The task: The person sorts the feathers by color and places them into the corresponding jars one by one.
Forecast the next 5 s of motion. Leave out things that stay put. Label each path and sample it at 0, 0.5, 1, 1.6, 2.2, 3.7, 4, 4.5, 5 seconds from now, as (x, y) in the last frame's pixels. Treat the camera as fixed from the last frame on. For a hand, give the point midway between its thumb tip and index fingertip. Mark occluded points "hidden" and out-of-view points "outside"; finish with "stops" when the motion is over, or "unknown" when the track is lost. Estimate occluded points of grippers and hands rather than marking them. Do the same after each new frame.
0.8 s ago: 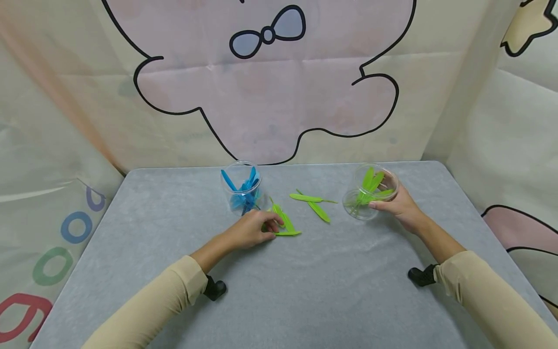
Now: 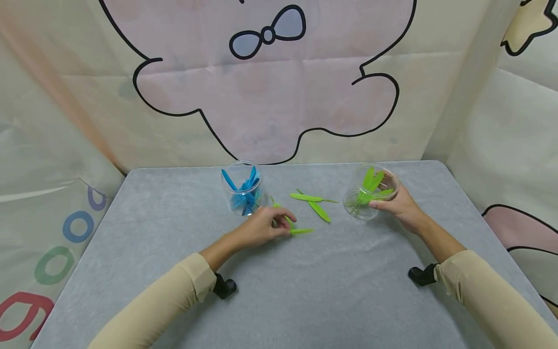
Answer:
green feather: (300, 232) (321, 222) (342, 202) (353, 183) (371, 164) (376, 179) (374, 183) hidden hidden
left hand: (297, 229) (319, 222) (337, 205) (352, 187) (371, 170) (379, 176) (378, 176) (356, 182) (309, 205)

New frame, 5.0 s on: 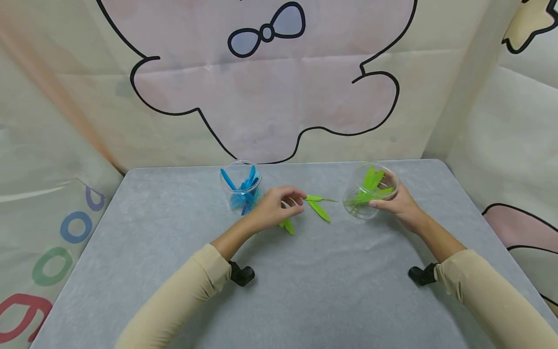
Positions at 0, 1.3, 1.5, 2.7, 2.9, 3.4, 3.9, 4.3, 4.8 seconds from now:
left hand: (310, 205) (263, 226) (262, 226) (265, 224) (265, 223) (264, 220) (264, 221) (265, 222) (271, 221)

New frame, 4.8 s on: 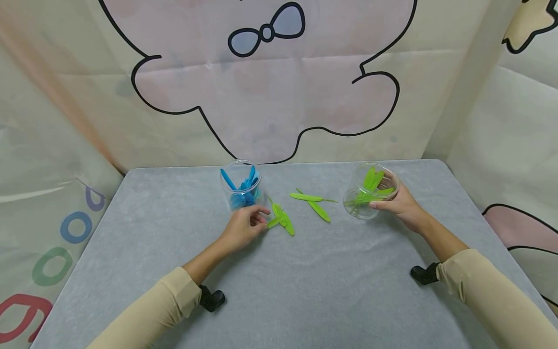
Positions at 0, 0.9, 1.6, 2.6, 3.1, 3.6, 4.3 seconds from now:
green feather: (275, 222) (313, 200) (347, 168) (368, 159) (370, 168) (372, 177) hidden
left hand: (272, 221) (314, 202) (351, 169) (375, 162) (376, 169) (377, 173) (369, 177)

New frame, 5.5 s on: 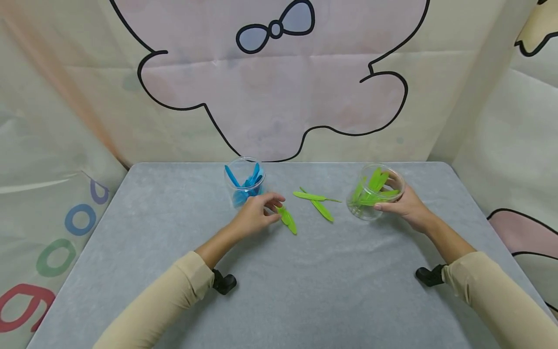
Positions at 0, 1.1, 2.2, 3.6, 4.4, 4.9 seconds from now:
green feather: (283, 216) (284, 220) (286, 220) (286, 217) (311, 203) (335, 191)
left hand: (287, 209) (290, 218) (292, 219) (302, 212) (325, 192) (351, 175)

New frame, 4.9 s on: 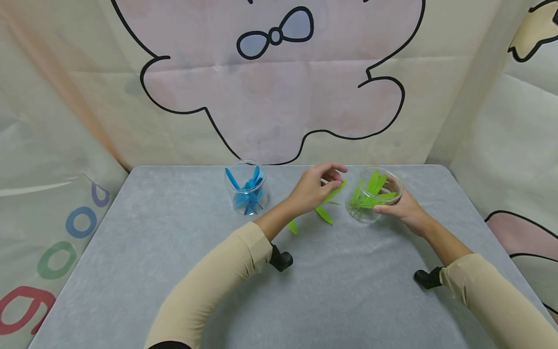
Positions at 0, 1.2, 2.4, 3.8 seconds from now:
green feather: (334, 192) (379, 165) (380, 180) (375, 183)
left hand: (349, 178) (390, 148) (391, 165) (377, 179)

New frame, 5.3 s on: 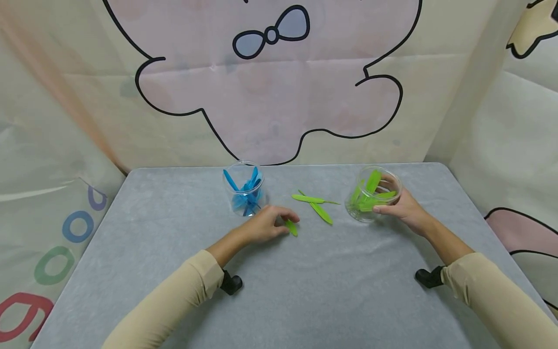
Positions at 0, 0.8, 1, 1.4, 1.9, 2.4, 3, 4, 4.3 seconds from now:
green feather: (291, 228) (292, 230) (292, 231) (292, 232) (292, 233) (293, 233) (312, 215) (355, 177) (369, 170)
left hand: (298, 227) (300, 227) (301, 227) (301, 230) (299, 233) (299, 232) (318, 216) (363, 171) (377, 162)

